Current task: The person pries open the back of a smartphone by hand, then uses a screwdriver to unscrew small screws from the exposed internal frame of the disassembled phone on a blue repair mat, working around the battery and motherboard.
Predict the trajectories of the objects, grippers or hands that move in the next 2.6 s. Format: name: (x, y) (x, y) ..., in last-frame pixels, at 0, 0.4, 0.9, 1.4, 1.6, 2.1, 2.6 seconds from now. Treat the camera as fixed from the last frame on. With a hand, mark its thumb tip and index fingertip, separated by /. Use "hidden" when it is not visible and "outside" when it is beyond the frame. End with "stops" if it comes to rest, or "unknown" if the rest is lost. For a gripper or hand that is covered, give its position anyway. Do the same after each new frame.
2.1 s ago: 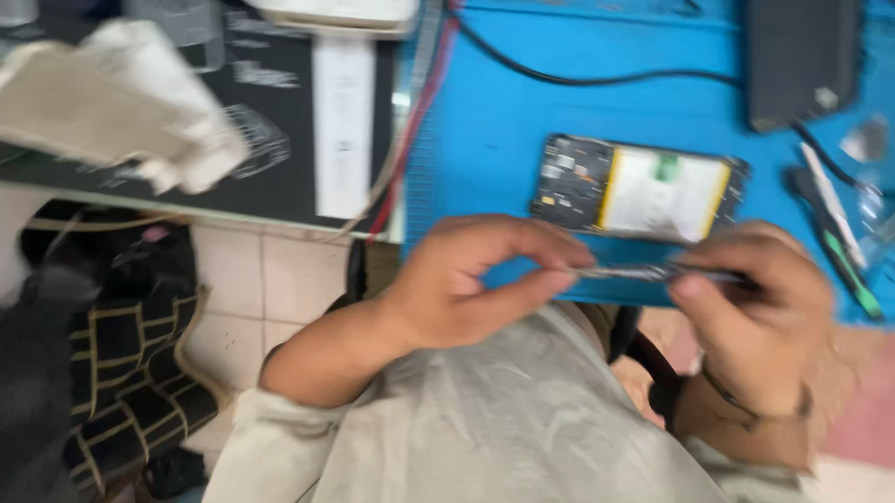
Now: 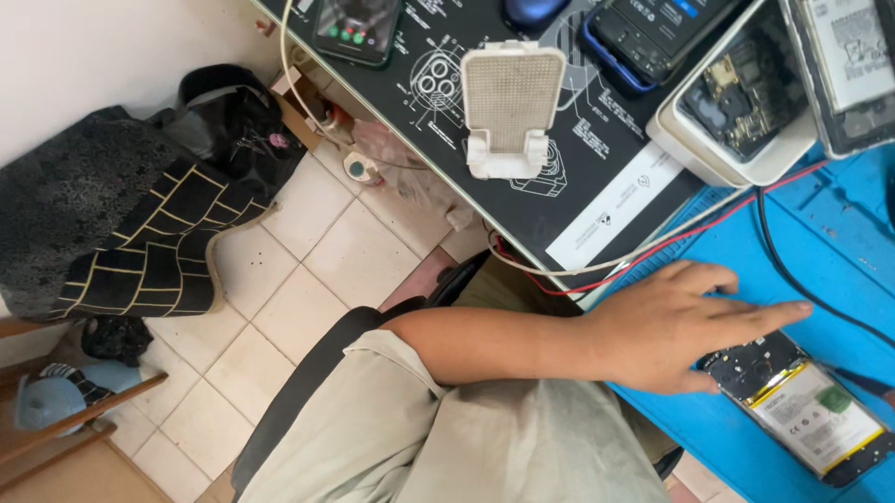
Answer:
gray metal precision screwdriver: hidden (866, 385) (873, 432) (849, 460) (808, 453) (792, 470) (794, 471)
left hand: (709, 388)/(809, 309) (710, 387)/(806, 314) (766, 408)/(819, 354) (775, 419)/(793, 406) (751, 427)/(759, 410) (723, 432)/(747, 423) (737, 440)/(740, 434)

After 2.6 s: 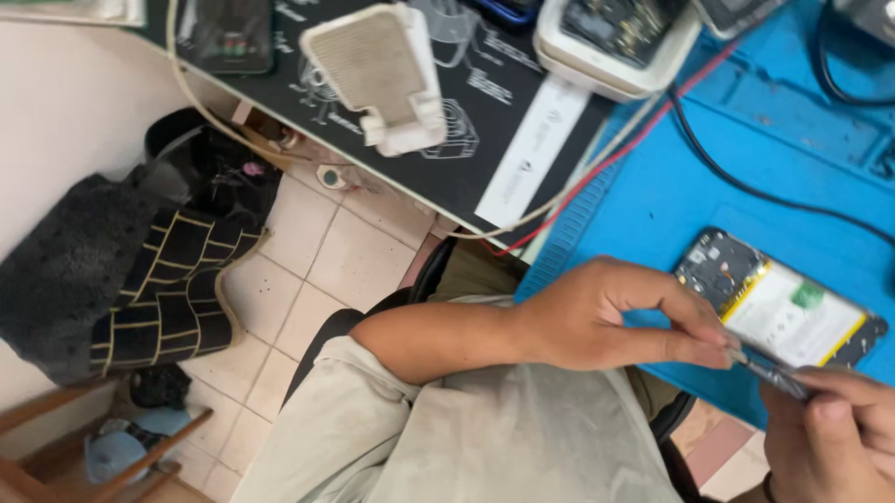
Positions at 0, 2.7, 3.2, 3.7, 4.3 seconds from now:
gray metal precision screwdriver: (778, 379) hidden hidden (827, 321) (765, 326)

